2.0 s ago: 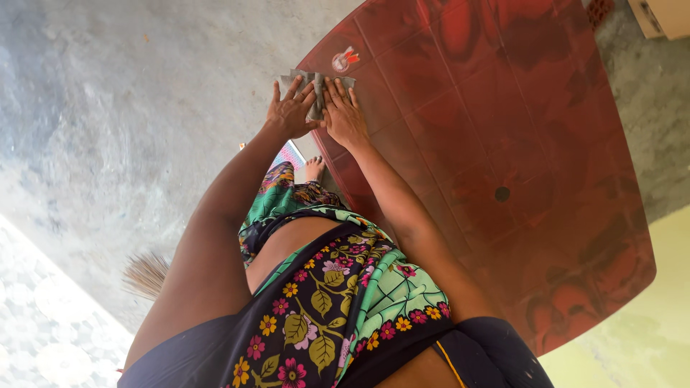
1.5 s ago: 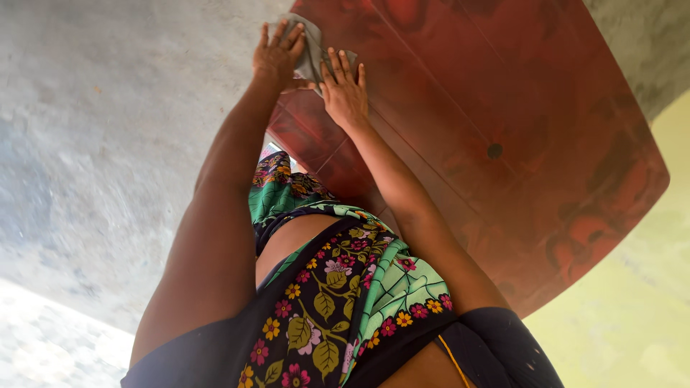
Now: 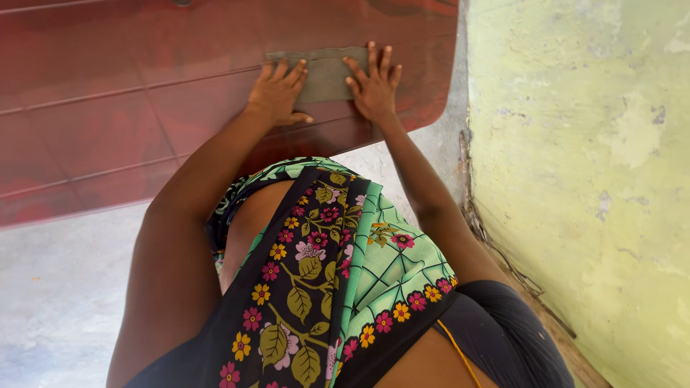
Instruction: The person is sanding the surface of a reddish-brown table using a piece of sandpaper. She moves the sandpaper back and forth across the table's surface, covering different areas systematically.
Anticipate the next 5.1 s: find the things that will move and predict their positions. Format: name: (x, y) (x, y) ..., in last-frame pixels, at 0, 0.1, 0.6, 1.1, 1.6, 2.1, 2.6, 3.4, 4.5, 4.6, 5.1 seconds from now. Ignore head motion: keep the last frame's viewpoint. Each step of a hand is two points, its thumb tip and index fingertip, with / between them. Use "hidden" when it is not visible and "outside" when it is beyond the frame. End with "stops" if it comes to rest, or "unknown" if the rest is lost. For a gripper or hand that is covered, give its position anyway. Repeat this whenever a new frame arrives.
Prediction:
grey sandpaper piece: (323, 73) (350, 70) (413, 54) (351, 70) (229, 95) (65, 127) outside (35, 206) (172, 175) (194, 170) (320, 143)
left hand: (310, 122)/(304, 69) (333, 119)/(332, 67) (387, 105)/(398, 53) (332, 108)/(337, 59) (224, 134)/(211, 86) (77, 159)/(30, 115) outside (55, 228)/outside (181, 203)/(166, 167) (199, 199)/(186, 163) (319, 170)/(313, 135)
right hand: (348, 79)/(347, 59) (373, 72)/(375, 52) (436, 48)/(439, 36) (367, 67)/(378, 49) (252, 94)/(256, 72) (100, 128)/(93, 102) (21, 164)/outside (75, 218)/(73, 191) (188, 172)/(182, 162) (206, 168)/(203, 157) (332, 143)/(328, 129)

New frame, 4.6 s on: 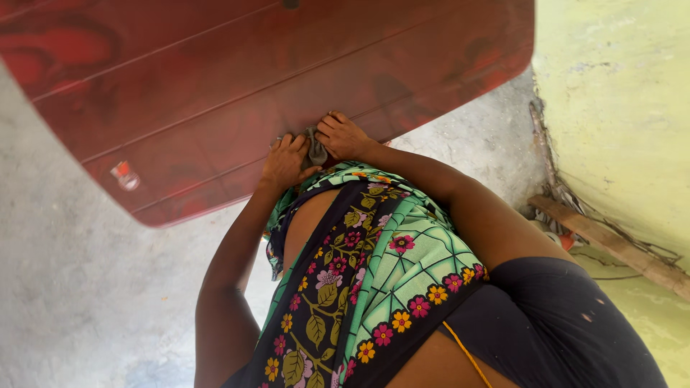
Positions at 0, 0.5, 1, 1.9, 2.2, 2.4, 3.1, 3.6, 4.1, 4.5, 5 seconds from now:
grey sandpaper piece: (313, 147) (418, 104) (505, 64) (454, 89) (399, 110) (391, 110) (382, 78) (392, 109) (397, 109) (398, 111) (396, 97)
left hand: (320, 170)/(305, 142) (421, 129)/(410, 98) (492, 91)/(489, 67) (440, 112)/(444, 84) (380, 127)/(375, 112) (375, 116)/(368, 112) (334, 75)/(334, 77) (359, 138)/(345, 128) (360, 99)/(356, 94) (356, 118)/(358, 116) (357, 96)/(356, 90)
right hand: (322, 143)/(318, 135) (429, 102)/(423, 90) (522, 63)/(516, 50) (462, 108)/(462, 79) (416, 108)/(413, 97) (388, 116)/(385, 116) (427, 67)/(428, 64) (439, 111)/(440, 107) (425, 84)/(429, 84) (434, 88)/(437, 86) (431, 79)/(429, 73)

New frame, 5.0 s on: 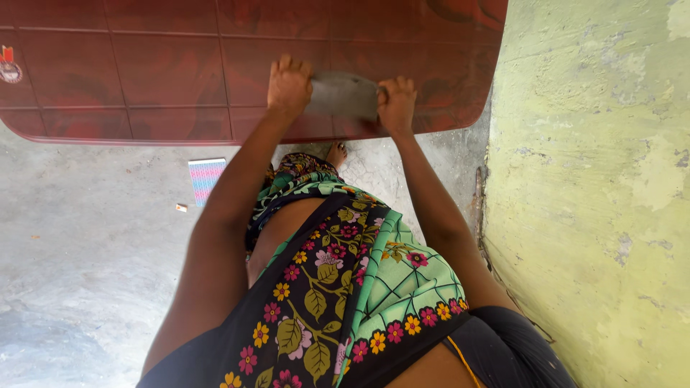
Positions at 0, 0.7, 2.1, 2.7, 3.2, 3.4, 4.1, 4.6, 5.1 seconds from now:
grey sandpaper piece: (344, 96) (336, 110) (325, 104) (328, 75) outside outside outside outside outside
left hand: (306, 80)/(308, 73) (331, 116)/(331, 92) (327, 122)/(328, 89) (329, 96)/(331, 63) (335, 20)/outside outside outside outside outside
right hand: (381, 91)/(381, 85) (351, 109)/(352, 95) (324, 113)/(328, 88) (326, 84)/(332, 58) (331, 5)/outside outside outside outside outside

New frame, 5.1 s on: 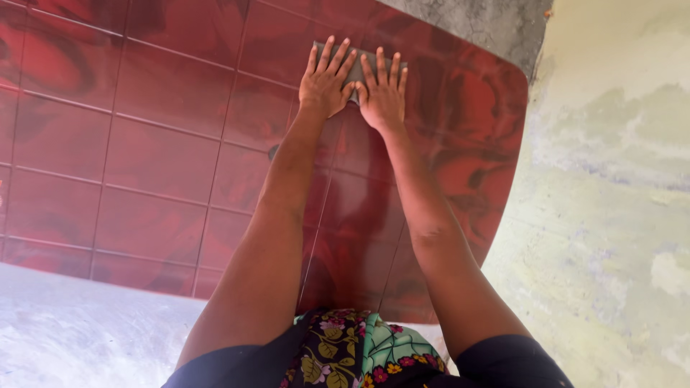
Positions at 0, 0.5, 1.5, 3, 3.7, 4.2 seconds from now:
grey sandpaper piece: (356, 73) (328, 195) (356, 319) (507, 79) (503, 154) (475, 258)
left hand: (353, 84)/(353, 49) (325, 203)/(326, 173) (355, 329)/(359, 300) (507, 88)/(511, 57) (505, 169)/(514, 139) (466, 270)/(480, 243)
right hand: (357, 84)/(364, 56) (329, 203)/(336, 176) (358, 325)/(368, 305) (510, 84)/(519, 62) (507, 161)/(522, 142) (471, 264)/(488, 247)

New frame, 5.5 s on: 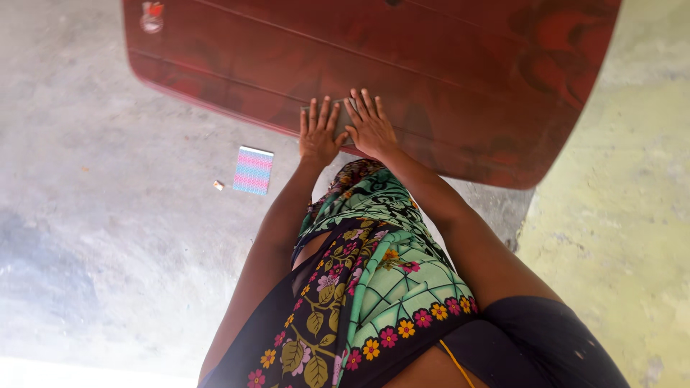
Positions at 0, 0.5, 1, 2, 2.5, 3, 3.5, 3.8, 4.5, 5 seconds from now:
grey sandpaper piece: (340, 121) (254, 86) (173, 20) outside (291, 2) outside (133, 38) (189, 73) (114, 41) outside
left hand: (347, 133)/(336, 103) (264, 98)/(239, 76) (183, 35)/(157, 16) outside (280, 17)/outside outside unknown
right hand: (344, 125)/(344, 97) (259, 94)/(247, 67) (177, 31)/outside outside (285, 17)/outside outside (113, 49)/(122, 18) (170, 77)/(192, 54) (123, 48)/(145, 24) outside

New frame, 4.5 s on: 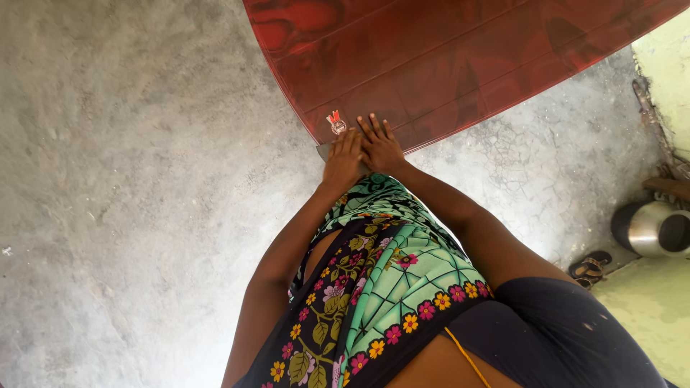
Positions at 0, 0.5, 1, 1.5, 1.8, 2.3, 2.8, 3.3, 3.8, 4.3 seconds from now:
grey sandpaper piece: (354, 154) (319, 88) outside (300, 22) (327, 101) (314, 120) (264, 47) outside outside outside
left hand: (363, 157)/(359, 132) (320, 96)/(309, 67) (290, 2)/outside (303, 32)/outside (322, 121)/(339, 89) (298, 129)/(325, 119) (255, 77)/(278, 35) outside outside outside
right hand: (355, 156)/(355, 128) (317, 87)/(314, 59) outside (302, 23)/outside (328, 104)/(342, 81) (303, 123)/(331, 106) (255, 47)/(285, 27) outside outside outside

